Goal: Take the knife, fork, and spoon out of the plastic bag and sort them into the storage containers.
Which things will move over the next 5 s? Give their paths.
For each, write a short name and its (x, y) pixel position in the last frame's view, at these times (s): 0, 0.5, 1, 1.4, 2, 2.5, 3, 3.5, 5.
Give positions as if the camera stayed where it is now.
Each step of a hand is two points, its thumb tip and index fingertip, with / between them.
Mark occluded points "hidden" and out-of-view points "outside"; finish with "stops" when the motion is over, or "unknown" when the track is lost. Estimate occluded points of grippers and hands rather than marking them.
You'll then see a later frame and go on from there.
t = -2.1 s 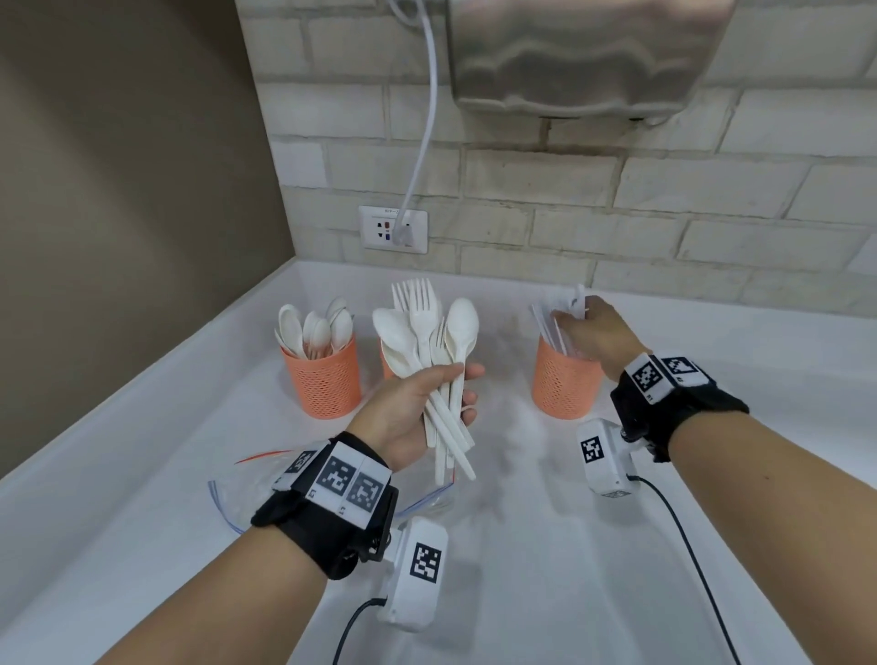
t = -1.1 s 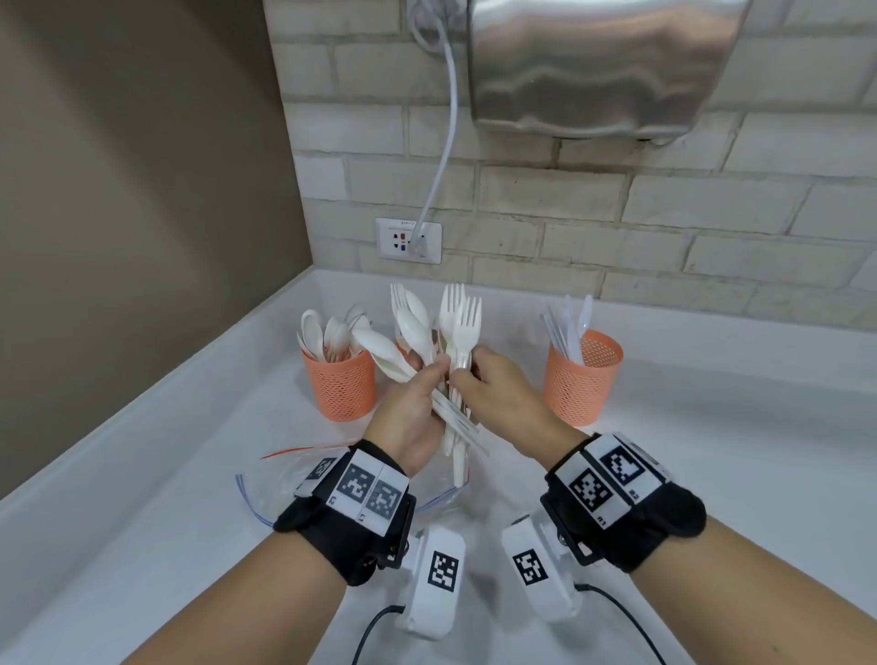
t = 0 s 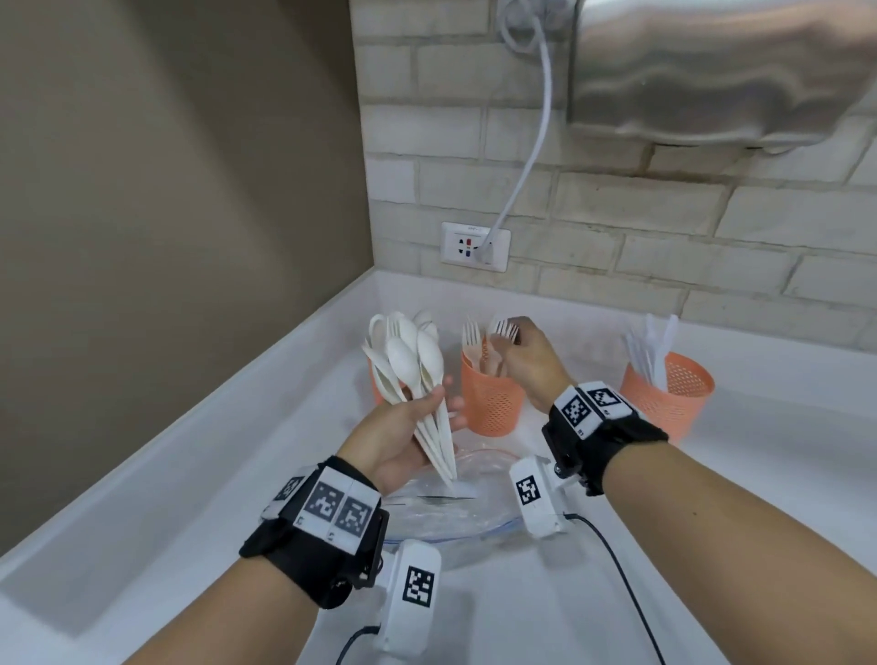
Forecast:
bunch of white plastic spoons and forks: (418, 384) (437, 389) (441, 393) (431, 391) (422, 387) (437, 341) (455, 290) (410, 320) (397, 354)
white plastic fork: hidden hidden (461, 331) (475, 314) hidden hidden hidden hidden hidden
left hand: (444, 388)/(457, 380) (474, 390)/(480, 393) (474, 397)/(480, 397) (451, 377)/(458, 375) (449, 387)/(454, 374) (481, 338)/(465, 371) (426, 377)/(362, 301) (415, 389)/(382, 305) (421, 389)/(384, 312)
right hand: (494, 333)/(492, 326) (435, 323)/(435, 329) (459, 298)/(468, 322) (503, 266)/(503, 281) (517, 327)/(508, 320) (426, 385)/(401, 359) (420, 306)/(428, 295) (370, 322)/(395, 305) (394, 298)/(386, 280)

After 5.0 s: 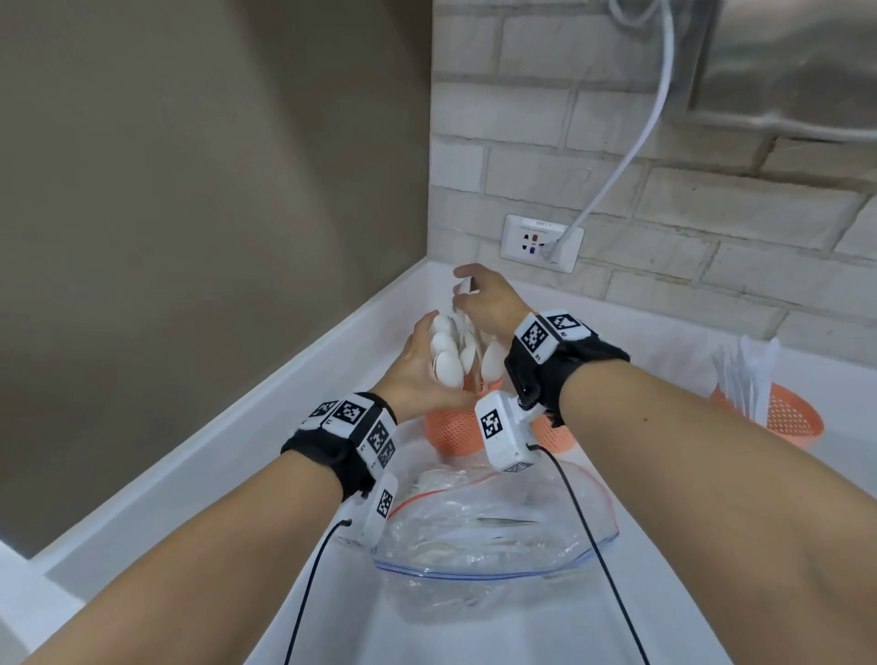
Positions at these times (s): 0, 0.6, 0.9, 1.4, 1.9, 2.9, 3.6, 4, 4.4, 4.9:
clear zip plastic bag: (486, 532) (486, 532) (477, 577) (470, 556) (479, 586) (479, 556) (562, 630) (521, 562) (430, 519) (430, 519)
bunch of mixed white plastic cutlery: hidden hidden hidden (461, 547) (465, 554) (529, 467) (623, 478) (648, 495) (590, 529) (614, 488)
white plastic spoon: hidden hidden hidden hidden hidden hidden hidden (513, 502) (492, 543) (536, 461)
left hand: (485, 399)/(446, 310) (443, 382)/(396, 327) (467, 542)/(456, 546) (414, 549)/(434, 432) (394, 550)/(442, 482) (376, 513)/(449, 478) outside/(525, 598) (526, 596)/(473, 533) (505, 507)/(458, 477) (561, 422)/(591, 427)
right hand: (458, 295)/(449, 274) (457, 334)/(450, 316) (501, 528)/(515, 539) (496, 594)/(476, 524) (512, 595)/(490, 538) (513, 535)/(505, 469) (587, 501)/(558, 446) (600, 496)/(595, 470) (557, 560)/(538, 536) (568, 471)/(553, 476)

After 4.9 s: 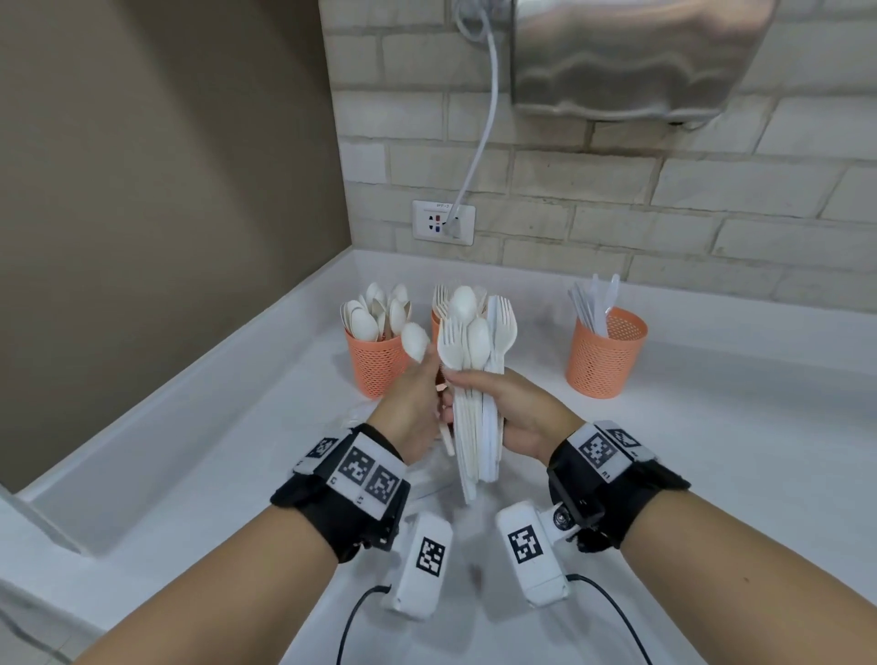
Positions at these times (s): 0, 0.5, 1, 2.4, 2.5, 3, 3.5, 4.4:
bunch of mixed white plastic cutlery: (476, 377) (478, 366) (475, 372) (466, 349) (466, 351) (480, 351) (487, 338) (502, 336)
few white plastic knives: hidden hidden hidden (515, 400) (515, 399) (599, 276) (605, 298) hidden
white plastic knife: hidden hidden hidden hidden hidden (502, 372) (514, 363) (636, 281)
left hand: (439, 340)/(468, 346) (492, 334)/(497, 324) (503, 348)/(510, 350) (491, 342)/(499, 328) (493, 342)/(506, 328) (502, 350)/(506, 352) (518, 340)/(517, 338) (536, 343)/(534, 340)
right hand: (443, 371)/(433, 376) (496, 311)/(441, 327) (486, 336)/(480, 353) (502, 356)/(510, 379) (503, 355)/(501, 379) (601, 260)/(590, 262) (595, 293)/(594, 291) (644, 261)/(640, 278)

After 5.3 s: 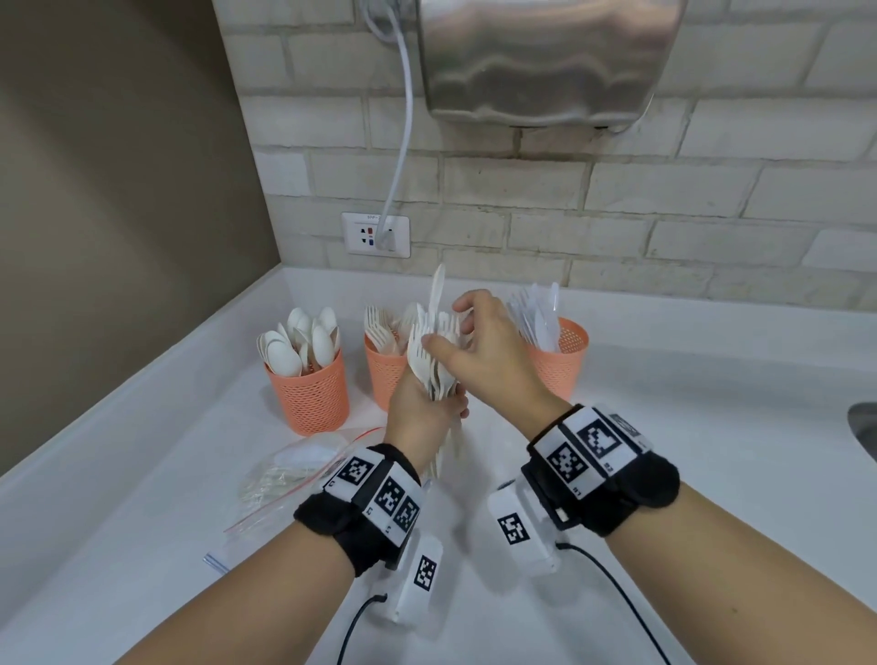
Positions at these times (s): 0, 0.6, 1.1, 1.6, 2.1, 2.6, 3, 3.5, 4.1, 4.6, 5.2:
bunch of mixed white plastic cutlery: (436, 359) (433, 371) (435, 358) (399, 340) (404, 357) (411, 363) (404, 363) (391, 362) (377, 360) (371, 354) (384, 348)
few white plastic knives: hidden hidden hidden hidden hidden hidden hidden (456, 411) (461, 362) (458, 390) (510, 307)
left hand: (459, 397)/(461, 373) (461, 374)/(471, 357) (469, 352)/(470, 350) (449, 344)/(456, 343) (429, 347)/(444, 349) (439, 356)/(457, 362) (436, 363)/(446, 365) (415, 352)/(419, 346) (412, 354)/(422, 345) (409, 346)/(413, 341) (414, 341)/(416, 343)
right hand: (428, 330)/(449, 305) (437, 370)/(455, 350) (427, 413)/(410, 397) (434, 393)/(430, 349) (434, 367)/(430, 353) (447, 375)/(442, 390) (440, 380)/(439, 390) (459, 416)/(443, 411) (452, 426)/(448, 418) (456, 424)/(443, 423) (522, 352)/(508, 347)

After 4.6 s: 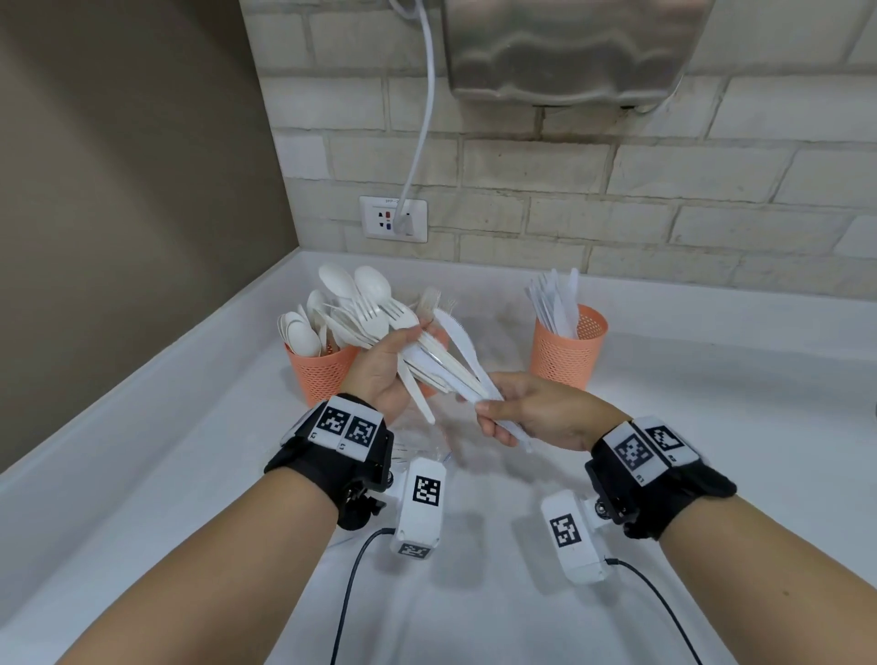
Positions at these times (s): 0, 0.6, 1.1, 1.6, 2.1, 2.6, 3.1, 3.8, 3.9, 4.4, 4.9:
bunch of mixed white plastic cutlery: (389, 336) (402, 330) (455, 347) (471, 359) (461, 358) (472, 366) (447, 351) (416, 351) (416, 352) (380, 337) (356, 343)
few white plastic knives: (476, 373) (529, 291) (569, 296) hidden hidden hidden hidden hidden hidden hidden hidden
white plastic knife: hidden hidden hidden (485, 269) (494, 293) (580, 292) hidden hidden hidden hidden hidden
small bunch of white plastic forks: hidden hidden hidden hidden hidden hidden (480, 331) (448, 330) (452, 331) (424, 326) (396, 327)
left hand: (427, 329)/(431, 323) (432, 323)/(434, 326) (487, 352)/(491, 346) (515, 376)/(499, 366) (504, 358)/(491, 356) (503, 373)/(507, 371) (475, 343)/(489, 338) (461, 354)/(465, 341) (450, 349)/(461, 343) (389, 313)/(427, 319) (376, 324)/(412, 327)
right hand: (473, 406)/(460, 405) (540, 337)/(526, 331) (577, 300)/(569, 311) (541, 269)/(541, 241) (502, 255)/(498, 268) (598, 251)/(589, 259) (469, 321)/(469, 337) (436, 333)/(440, 346) (442, 331)/(443, 348) (393, 353)/(395, 343) (367, 350)/(357, 348)

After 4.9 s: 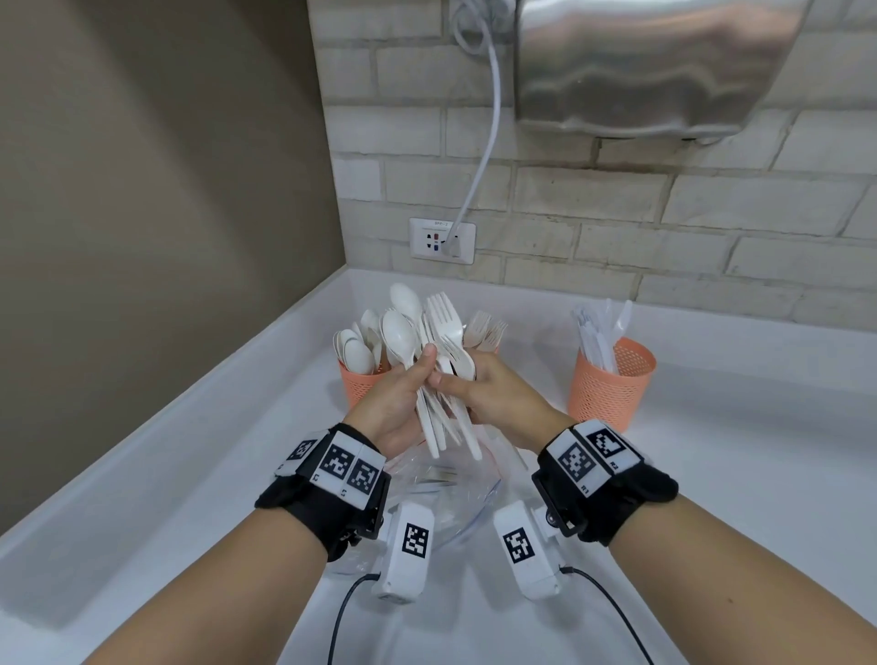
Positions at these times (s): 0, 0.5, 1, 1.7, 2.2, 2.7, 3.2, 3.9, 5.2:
bunch of mixed white plastic cutlery: (414, 363) (406, 360) (394, 352) (391, 349) (411, 349) (422, 359) (419, 361) (410, 358) (367, 299)
small bunch of white plastic forks: (455, 350) (463, 353) (457, 361) (479, 311) (464, 343) hidden hidden hidden hidden
few white plastic forks: hidden hidden hidden hidden hidden hidden (448, 343) (497, 298) hidden
left hand: (435, 346)/(469, 350) (422, 340)/(450, 343) (406, 328)/(426, 336) (406, 326)/(418, 320) (429, 330)/(447, 324) (442, 350)/(464, 338) (448, 359)/(472, 361) (435, 352)/(436, 316) (394, 288)/(417, 286)
right hand: (426, 372)/(416, 369) (440, 361)/(431, 370) (442, 375)/(444, 396) (466, 326)/(459, 328) (477, 315)/(462, 310) (428, 325)/(439, 331) (430, 331)/(432, 346) (484, 278)/(490, 268) (381, 341)/(363, 284)

